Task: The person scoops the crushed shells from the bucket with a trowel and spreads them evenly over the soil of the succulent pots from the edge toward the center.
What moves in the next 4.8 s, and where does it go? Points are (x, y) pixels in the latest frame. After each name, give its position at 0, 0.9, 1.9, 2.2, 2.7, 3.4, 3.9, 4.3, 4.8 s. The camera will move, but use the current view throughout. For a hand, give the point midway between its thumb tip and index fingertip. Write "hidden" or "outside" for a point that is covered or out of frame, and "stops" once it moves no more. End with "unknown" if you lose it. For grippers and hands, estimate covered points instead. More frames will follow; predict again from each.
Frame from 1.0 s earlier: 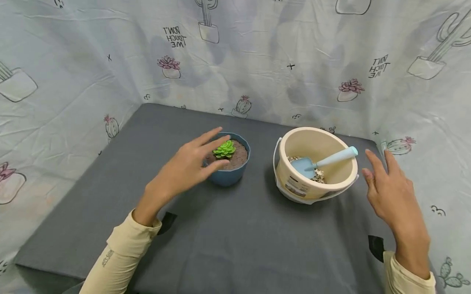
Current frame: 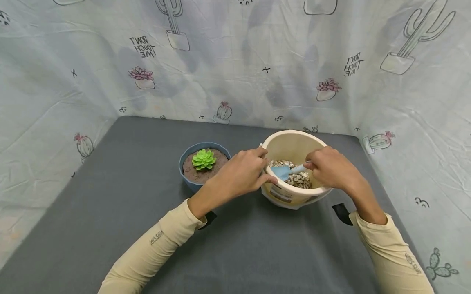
light blue trowel: (294, 171) (314, 164) (242, 156) (217, 154) (206, 146) (233, 139) (313, 154) (309, 163) (297, 170)
left hand: (271, 176) (260, 174) (185, 162) (185, 163) (186, 164) (187, 170) (201, 169) (264, 172) (268, 177)
right hand: (307, 169) (339, 162) (266, 153) (234, 148) (221, 140) (254, 132) (334, 148) (322, 158) (313, 168)

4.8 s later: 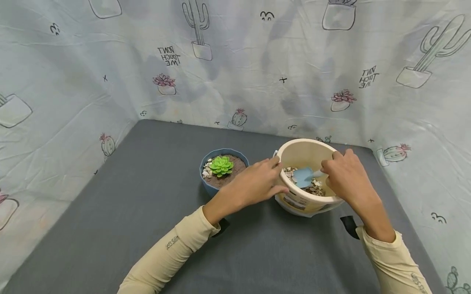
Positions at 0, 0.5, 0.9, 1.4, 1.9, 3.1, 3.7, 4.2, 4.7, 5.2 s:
light blue trowel: (314, 175) (310, 171) (316, 171) (333, 169) (325, 168) (227, 158) (232, 158) (286, 150) (335, 163) (321, 167)
left hand: (285, 181) (283, 180) (283, 180) (280, 179) (247, 171) (205, 166) (204, 164) (208, 167) (260, 165) (284, 184)
right hand: (329, 174) (327, 170) (338, 167) (358, 168) (354, 166) (239, 154) (247, 154) (307, 148) (350, 158) (333, 165)

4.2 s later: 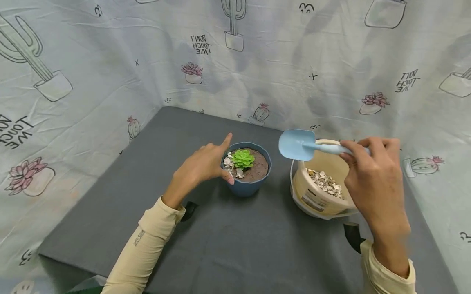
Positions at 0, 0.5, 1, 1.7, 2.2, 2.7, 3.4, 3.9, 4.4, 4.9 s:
light blue trowel: (318, 147) (367, 166) (350, 169) (336, 175) (342, 173) (359, 170) (306, 163) (271, 162) (266, 154) (281, 148)
left hand: (232, 158) (287, 160) (310, 183) (313, 182) (313, 180) (311, 174) (244, 162) (236, 160) stops
right hand: (343, 147) (385, 162) (363, 169) (357, 174) (364, 167) (389, 167) (335, 158) (286, 158) (278, 152) (300, 146)

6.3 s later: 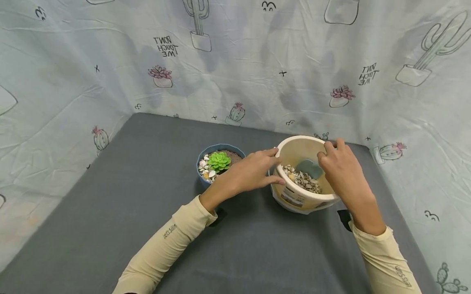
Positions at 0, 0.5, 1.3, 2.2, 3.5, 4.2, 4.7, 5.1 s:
light blue trowel: (319, 167) (314, 168) (317, 164) (315, 156) (243, 159) (262, 147) (317, 141) (333, 156)
left hand: (283, 175) (284, 173) (282, 171) (237, 164) (209, 164) (218, 166) (218, 164) (253, 165)
right hand: (327, 161) (327, 166) (338, 155) (343, 148) (256, 158) (281, 144) (341, 139) (337, 153)

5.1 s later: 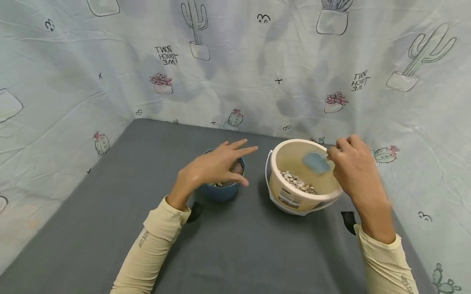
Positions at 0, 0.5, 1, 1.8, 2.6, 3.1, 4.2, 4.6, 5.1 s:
light blue trowel: (326, 158) (314, 170) (309, 170) (318, 164) (324, 160) (269, 159) (233, 157) (244, 153) (315, 154)
left hand: (249, 168) (279, 177) (280, 177) (279, 173) (257, 167) (212, 171) (210, 169) (214, 167) (213, 163)
right hand: (330, 156) (322, 167) (327, 166) (341, 157) (351, 154) (292, 148) (241, 147) (257, 143) (335, 143)

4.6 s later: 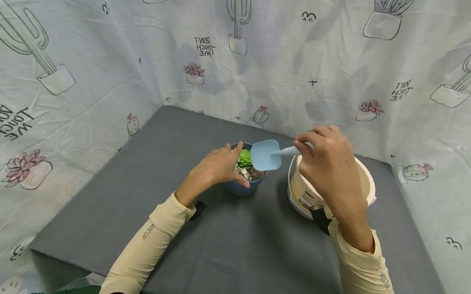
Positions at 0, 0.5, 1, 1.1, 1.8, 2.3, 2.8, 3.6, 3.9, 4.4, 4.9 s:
light blue trowel: (283, 152) (354, 160) (355, 172) (347, 174) (335, 173) (334, 173) (351, 173) (297, 161) (273, 161) (271, 153) (308, 144)
left hand: (244, 162) (242, 158) (292, 168) (304, 170) (312, 180) (311, 179) (289, 159) (240, 163) (238, 161) (236, 161) (241, 162)
right hand: (298, 143) (378, 151) (359, 164) (352, 167) (347, 169) (355, 164) (380, 169) (321, 154) (292, 152) (283, 151) (331, 145)

